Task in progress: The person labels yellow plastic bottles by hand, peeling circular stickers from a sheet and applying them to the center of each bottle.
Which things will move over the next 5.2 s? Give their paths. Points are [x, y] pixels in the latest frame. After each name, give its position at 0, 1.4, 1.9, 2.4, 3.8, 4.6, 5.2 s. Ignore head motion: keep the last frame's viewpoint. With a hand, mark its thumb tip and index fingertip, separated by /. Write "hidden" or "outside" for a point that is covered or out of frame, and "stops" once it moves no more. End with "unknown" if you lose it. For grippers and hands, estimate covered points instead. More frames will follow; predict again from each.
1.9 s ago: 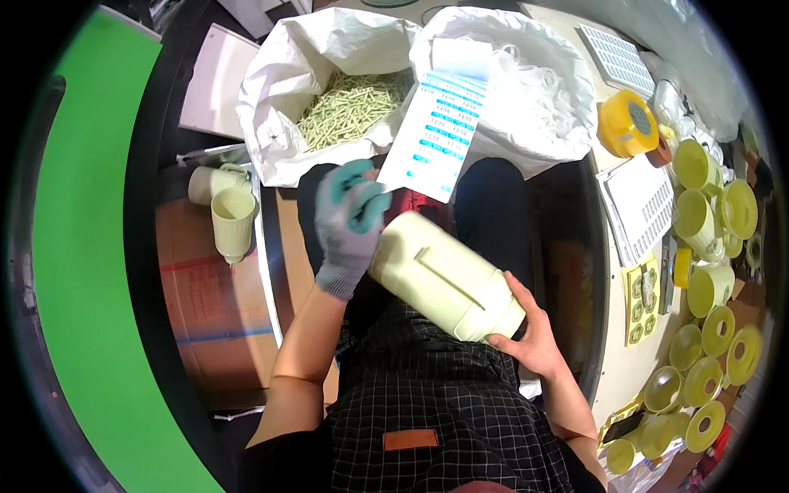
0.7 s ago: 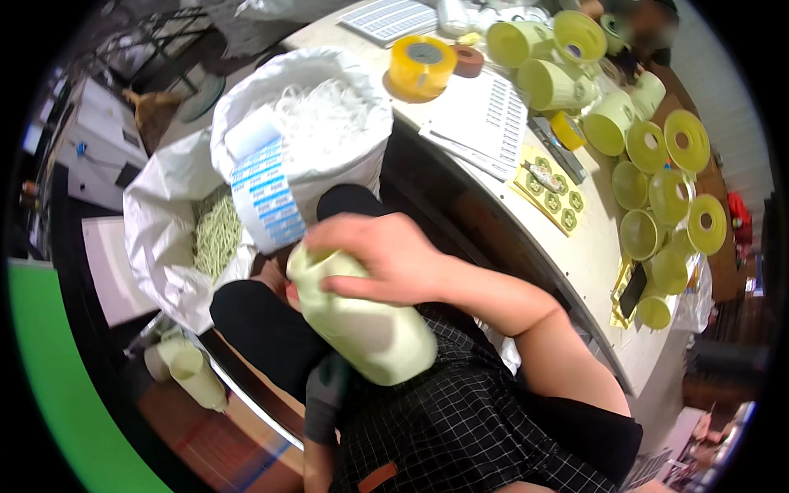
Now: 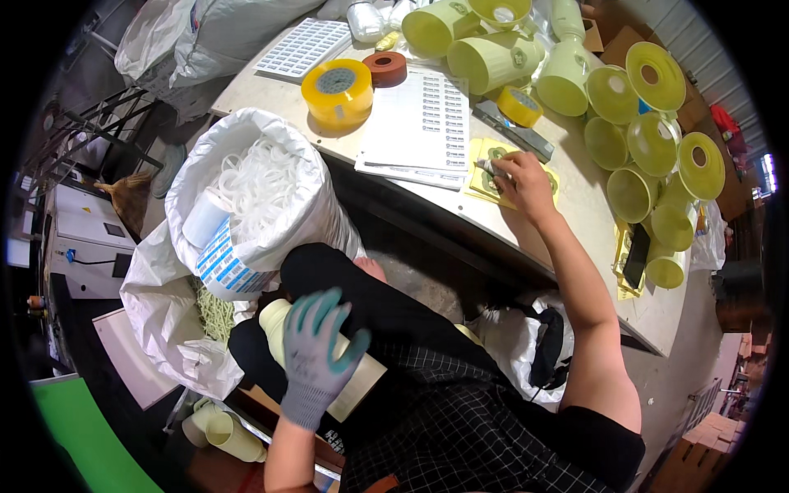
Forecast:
pale yellow plastic bottle with handle: [320, 357] [313, 366] [332, 361] [329, 361] [307, 340] [307, 340] [310, 365]
small knife with wrapped handle: [496, 168] [336, 335] [343, 347] [355, 338] [513, 180] [445, 227] [319, 318]
round green flower sticker: hidden hidden hidden hidden [517, 193] [418, 266] [315, 356]
left hand: [365, 338]/[347, 308] [335, 380]/[310, 374] [364, 384]/[338, 383] [357, 378]/[331, 375] [486, 184]/[482, 161] [450, 336]/[445, 287] [375, 396]/[317, 386]
right hand: [499, 176]/[496, 157] [358, 337]/[313, 338] [360, 349]/[314, 358] [365, 332]/[321, 331] [510, 171]/[519, 172] [418, 249]/[440, 232] [306, 349]/[320, 321]

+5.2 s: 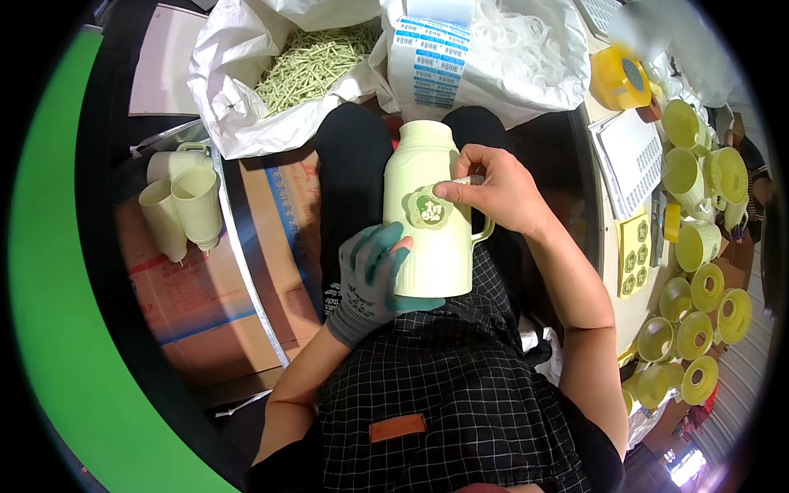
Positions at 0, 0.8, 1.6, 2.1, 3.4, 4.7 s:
pale yellow plastic bottle with handle: [429, 212] [522, 192] [720, 233] stops
pale yellow plastic bottle with handle: [199, 207] [199, 207] [199, 207] [199, 207] [391, 224] [346, 166]
small knife with wrapped handle: [470, 181] [558, 297] [672, 235] hidden [651, 255] [651, 255]
round green flower sticker: [429, 207] [484, 178] hidden hidden hidden hidden
left hand: [435, 290]/[408, 235] [449, 274]/[458, 250] [439, 250]/[449, 225] [267, 165]/[241, 152] [427, 259]/[415, 222] [392, 200]/[318, 135]
right hand: [436, 194]/[465, 184] [508, 275]/[512, 235] [668, 231]/[674, 239] [532, 210]/[550, 186] [400, 232]/[412, 178] [509, 41]/[502, 21]

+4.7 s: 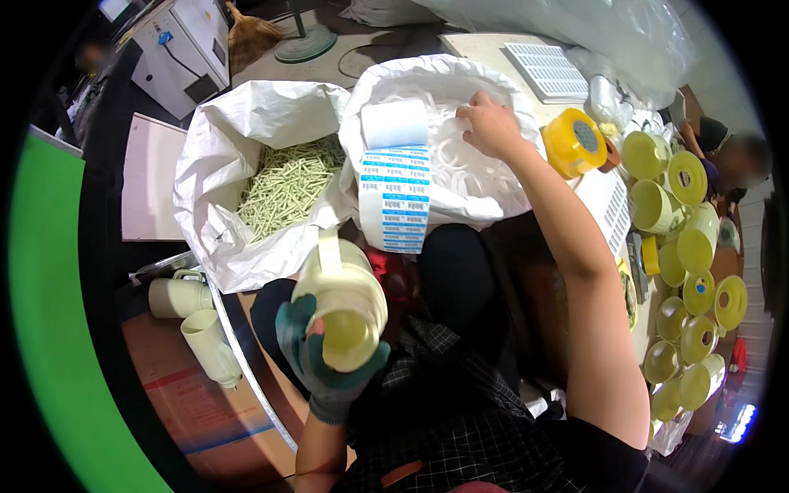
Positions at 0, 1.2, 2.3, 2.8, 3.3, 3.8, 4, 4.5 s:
pale yellow plastic bottle with handle: [341, 302] [424, 327] [416, 335] [455, 341] [426, 339] [424, 323] [417, 327] [416, 329]
translucent white gasket ring: [466, 117] [463, 313] [424, 347] hidden hidden hidden hidden hidden
left hand: [390, 344]/[318, 314] [456, 373]/[444, 341] [411, 345]/[406, 336] [417, 275]/[407, 253] [359, 176]/[356, 162] [333, 231]/[323, 224] [342, 212]/[327, 192] [358, 180]/[350, 172]
right hand: [468, 138]/[458, 117] [461, 358]/[468, 347] [432, 385]/[450, 360] [508, 386]/[511, 336] [481, 392]/[485, 335] [471, 391]/[492, 321] [466, 391]/[485, 327] [463, 394]/[484, 333]

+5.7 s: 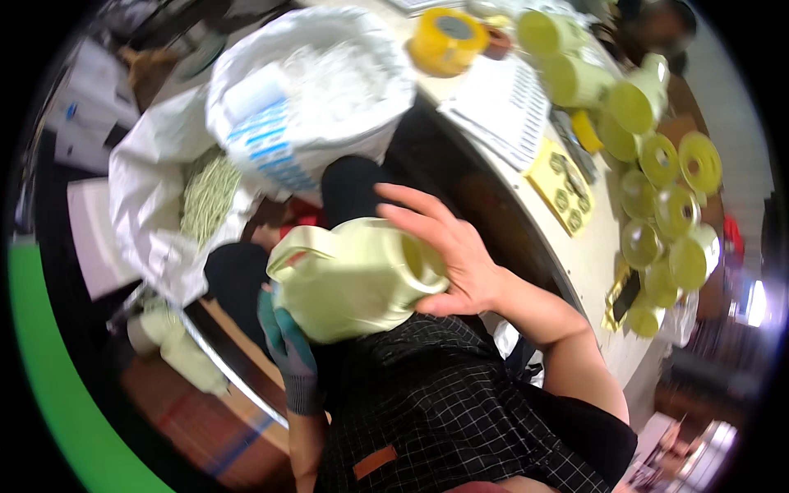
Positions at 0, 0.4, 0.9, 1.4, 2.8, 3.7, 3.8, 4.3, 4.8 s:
pale yellow plastic bottle with handle: [355, 279] [340, 291] [331, 272] [331, 272] [331, 272] [342, 281] [341, 283] [343, 282] [345, 278]
small knife with wrapped handle: [571, 176] [571, 176] [577, 182] [555, 140] [466, 157] [363, 266] [361, 272] [365, 268] [376, 253]
small clear logo sticker: hidden hidden hidden hidden [444, 142] [344, 273] [341, 280] [345, 276] [334, 264]
left hand: [287, 309]/[272, 287] [355, 309]/[339, 279] [477, 216]/[475, 176] [506, 191]/[512, 150] [468, 277]/[460, 260] [362, 323]/[351, 313] [362, 326]/[347, 315] [359, 320]/[344, 305] [313, 295]/[297, 276]
right hand: [400, 300]/[384, 213] [323, 230]/[320, 204] [569, 174]/[578, 174] [549, 115]/[536, 114] [462, 174]/[453, 150] [374, 279]/[346, 266] [372, 284]/[344, 270] [376, 281]/[345, 267] [376, 274]/[366, 248]

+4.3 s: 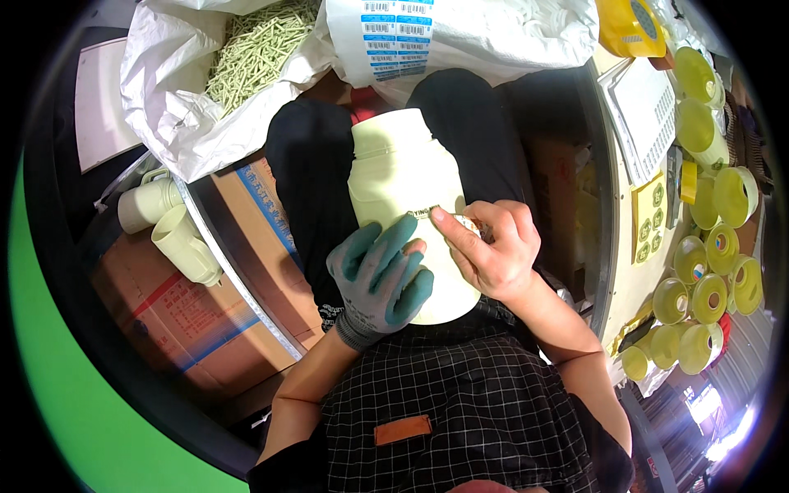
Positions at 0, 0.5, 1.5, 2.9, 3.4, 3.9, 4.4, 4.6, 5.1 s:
pale yellow plastic bottle with handle: [411, 214] [421, 215] [411, 174] [431, 219] [407, 218] [483, 201] hidden hidden hidden
pale yellow plastic bottle with handle: [187, 245] [187, 245] [187, 245] [187, 245] [187, 245] [187, 245] [187, 245] [187, 245] [131, 249]
small knife with wrapped handle: [467, 224] [485, 209] [650, 236] [523, 184] [452, 163] [503, 297] [653, 144] [670, 120] [669, 126]
round green flower sticker: hidden hidden [628, 243] [461, 208] [411, 210] [432, 178] hidden hidden hidden
left hand: [419, 269]/[413, 251] [382, 233]/[370, 206] [626, 210]/[634, 196] [481, 323]/[483, 288] [445, 292]/[410, 238] [430, 279]/[432, 262] [373, 192]/[350, 163] [218, 192]/[188, 186] [160, 269]/[148, 261]
right hand: [456, 230]/[434, 208] [460, 222]/[461, 190] [642, 223]/[643, 228] [487, 190]/[516, 177] [427, 174]/[464, 145] [487, 279]/[483, 240] unknown

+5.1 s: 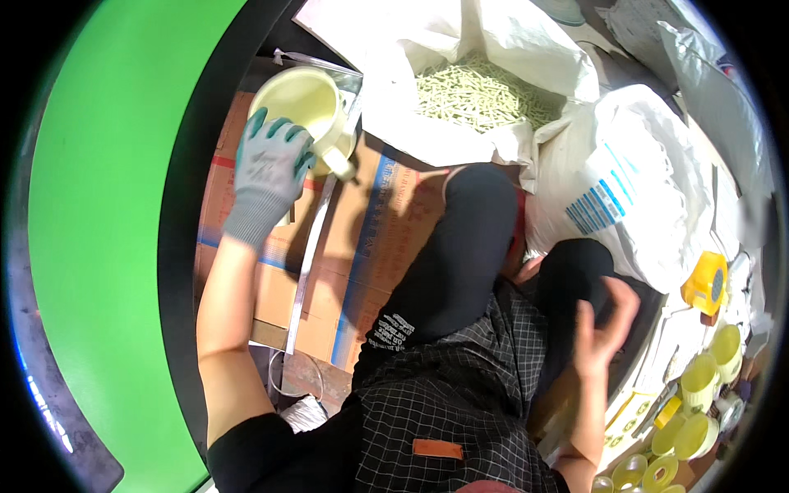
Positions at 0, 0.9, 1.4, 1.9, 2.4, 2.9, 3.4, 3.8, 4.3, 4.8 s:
pale yellow plastic bottle with handle: [302, 117] [529, 301] [519, 263] [541, 249] [538, 309] [549, 291] [538, 285] [539, 295] [533, 292] [520, 341]
translucent white gasket ring: hidden hidden hidden hidden [664, 200] [566, 283] [548, 285] [545, 299] [538, 296] hidden
left hand: [305, 157]/[304, 141] [524, 341]/[547, 314] [536, 299]/[541, 260] [546, 295]/[556, 222] [536, 358]/[567, 311] [536, 328]/[554, 295] [535, 311]/[551, 281] [540, 278]/[544, 269] [527, 281]/[528, 272] [556, 302]/[576, 289]
right hand: [585, 305]/[610, 278] [524, 311]/[569, 288] [511, 275]/[559, 238] [540, 285]/[580, 242] [659, 204]/[664, 206] [549, 328]/[570, 318] [519, 333]/[543, 319] [518, 330]/[546, 322] [509, 329]/[538, 320] [543, 399]/[567, 361]

